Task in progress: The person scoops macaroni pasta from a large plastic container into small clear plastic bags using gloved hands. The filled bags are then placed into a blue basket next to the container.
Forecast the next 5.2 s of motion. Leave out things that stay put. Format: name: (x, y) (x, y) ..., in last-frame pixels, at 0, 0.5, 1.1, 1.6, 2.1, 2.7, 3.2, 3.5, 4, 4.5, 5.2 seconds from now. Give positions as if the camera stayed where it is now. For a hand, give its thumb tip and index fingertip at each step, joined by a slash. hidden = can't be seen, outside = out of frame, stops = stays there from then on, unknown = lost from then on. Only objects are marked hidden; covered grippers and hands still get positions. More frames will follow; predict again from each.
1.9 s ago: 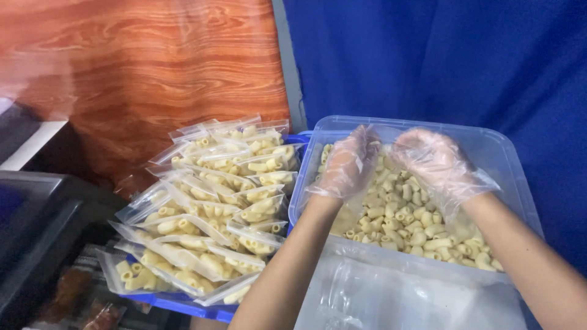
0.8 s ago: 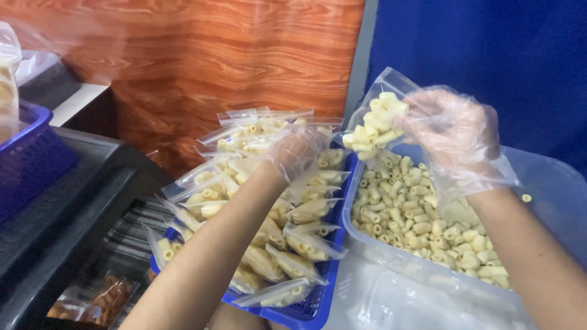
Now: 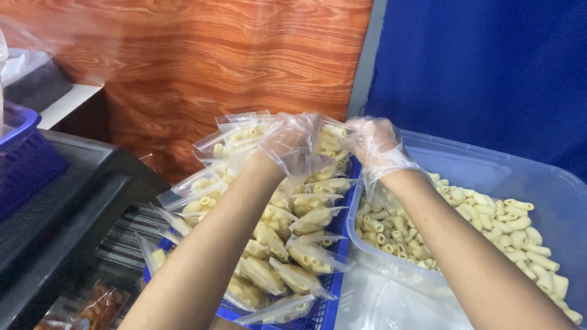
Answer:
clear zip bag of macaroni: (332, 140) (329, 156) hidden hidden hidden hidden hidden hidden hidden hidden hidden
left hand: (327, 165)/(318, 131) (311, 147)/(311, 137) (341, 145)/(341, 137) (350, 130)/(352, 121) (430, 128)/(433, 115) (465, 179)/(469, 175) (455, 200)/(451, 187) (446, 227)/(445, 209) (466, 225)/(473, 221) outside (412, 326)/(393, 293)
right hand: (341, 139)/(346, 134) (331, 151)/(327, 152) (341, 169)/(350, 140) (362, 177)/(371, 127) (438, 188)/(440, 138) (477, 184)/(483, 156) (466, 198)/(460, 199) (463, 239)/(466, 226) (460, 246)/(467, 258) (501, 321)/(493, 312) outside/(424, 317)

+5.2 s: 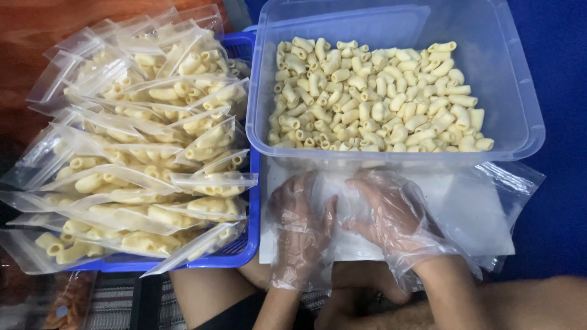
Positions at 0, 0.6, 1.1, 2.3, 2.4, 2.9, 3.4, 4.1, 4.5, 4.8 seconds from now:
small clear zip bag: hidden hidden (336, 197) (331, 200) (332, 201) (329, 200) (321, 198) (355, 179) (344, 110) (342, 110)
left hand: (332, 195)/(310, 171) (329, 193)/(313, 170) (340, 209)/(301, 170) (320, 199)/(304, 177) (320, 199)/(306, 178) (317, 199)/(304, 194) (310, 199)/(305, 190) (331, 203)/(325, 188) (342, 179)/(318, 156) (341, 129)/(307, 92)
right hand: (348, 223)/(352, 183) (348, 230)/(344, 193) (362, 212)/(352, 180) (347, 202)/(343, 184) (349, 200)/(346, 183) (347, 205)/(347, 185) (340, 208)/(332, 185) (384, 173)/(379, 162) (375, 94)/(379, 95) (366, 101)/(370, 105)

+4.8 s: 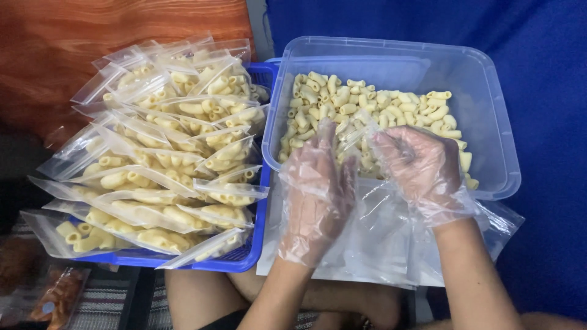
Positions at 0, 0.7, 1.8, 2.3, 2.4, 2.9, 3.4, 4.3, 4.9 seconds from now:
small clear zip bag: (356, 139) (389, 68) (395, 76) (385, 68) (381, 65) (377, 70) (378, 73) (391, 81) (383, 80)
left hand: (355, 155)/(331, 123) (382, 49)/(381, 57) (398, 77)/(388, 86) (392, 68)/(385, 81) (390, 65)/(383, 82) (373, 54)/(371, 90) (372, 90)/(366, 86) (398, 85)/(399, 81) (390, 85)/(391, 85)
right hand: (378, 134)/(380, 138) (408, 71)/(411, 65) (405, 53)/(402, 63) (399, 54)/(425, 55) (393, 60)/(429, 58) (398, 79)/(413, 87) (393, 77)/(392, 76) (392, 69)/(384, 76) (389, 87)/(382, 77)

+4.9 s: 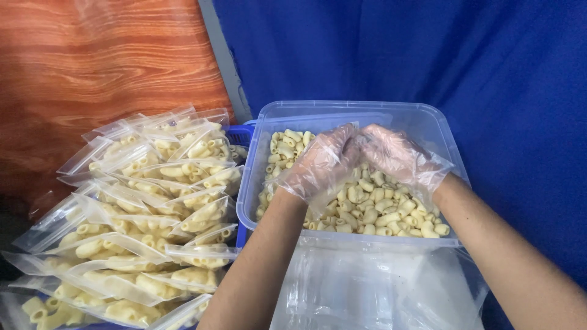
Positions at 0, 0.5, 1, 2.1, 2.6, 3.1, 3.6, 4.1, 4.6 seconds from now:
small clear zip bag: (356, 144) (339, 134) (341, 140) (332, 126) (338, 136) (342, 142) (344, 140) (345, 142) (344, 133)
left hand: (361, 151)/(362, 150) (345, 139)/(348, 142) (366, 157)/(354, 165) (349, 163)/(337, 168) (349, 160)/(337, 166) (325, 132)/(319, 134) (318, 123)/(317, 129) (354, 144)/(349, 151) (366, 171)/(358, 116)
right hand: (362, 149)/(356, 140) (365, 151)/(360, 162) (365, 150)/(362, 158) (364, 157)/(364, 156) (363, 142)/(375, 150) (369, 142)/(368, 142) (368, 146)/(364, 144) (367, 150)/(366, 150) (368, 145)/(358, 136)

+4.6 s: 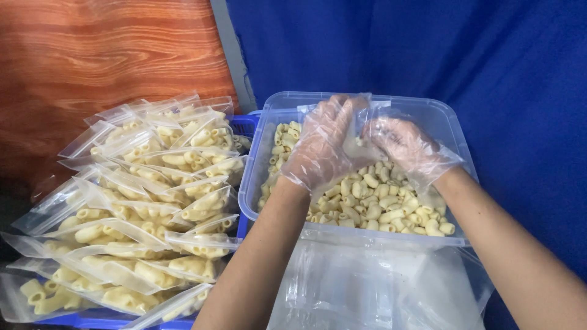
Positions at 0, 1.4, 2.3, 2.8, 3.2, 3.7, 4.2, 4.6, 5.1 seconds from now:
small clear zip bag: (354, 126) (345, 137) (356, 130) (355, 150) (354, 155) (346, 140) (358, 144) (355, 144) (360, 154)
left hand: (374, 166)/(369, 109) (366, 162)/(365, 132) (373, 170)/(374, 124) (369, 178)/(370, 132) (366, 178)/(373, 137) (358, 162)/(345, 120) (364, 163)/(350, 127) (366, 160)/(347, 135) (367, 174)/(341, 142)
right hand: (377, 140)/(367, 130) (367, 157)/(360, 152) (354, 170)/(348, 147) (351, 183)/(357, 164) (346, 193)/(355, 165) (361, 203)/(353, 165) (358, 181)/(362, 164) (365, 138)/(365, 123) (361, 135)/(364, 133)

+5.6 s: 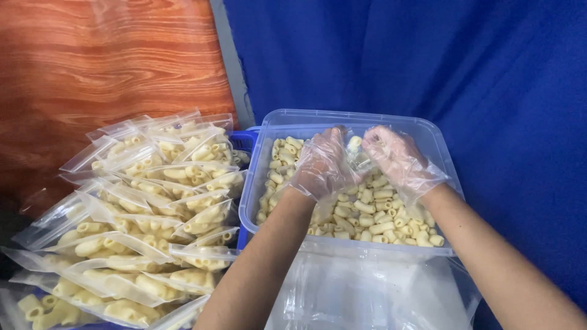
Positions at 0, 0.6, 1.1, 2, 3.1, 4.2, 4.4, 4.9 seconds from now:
left hand: (368, 177)/(345, 141) (382, 184)/(357, 143) (369, 176)/(345, 136) (372, 187)/(354, 141) (373, 156)/(362, 139) (358, 153)/(356, 148) (373, 171)/(360, 166) (358, 176)/(355, 169)
right hand: (368, 144)/(363, 141) (371, 135)/(359, 126) (359, 148)/(360, 128) (379, 134)/(374, 108) (368, 138)/(376, 127) (362, 161)/(360, 155) (364, 160)/(362, 153) (359, 150)/(360, 143)

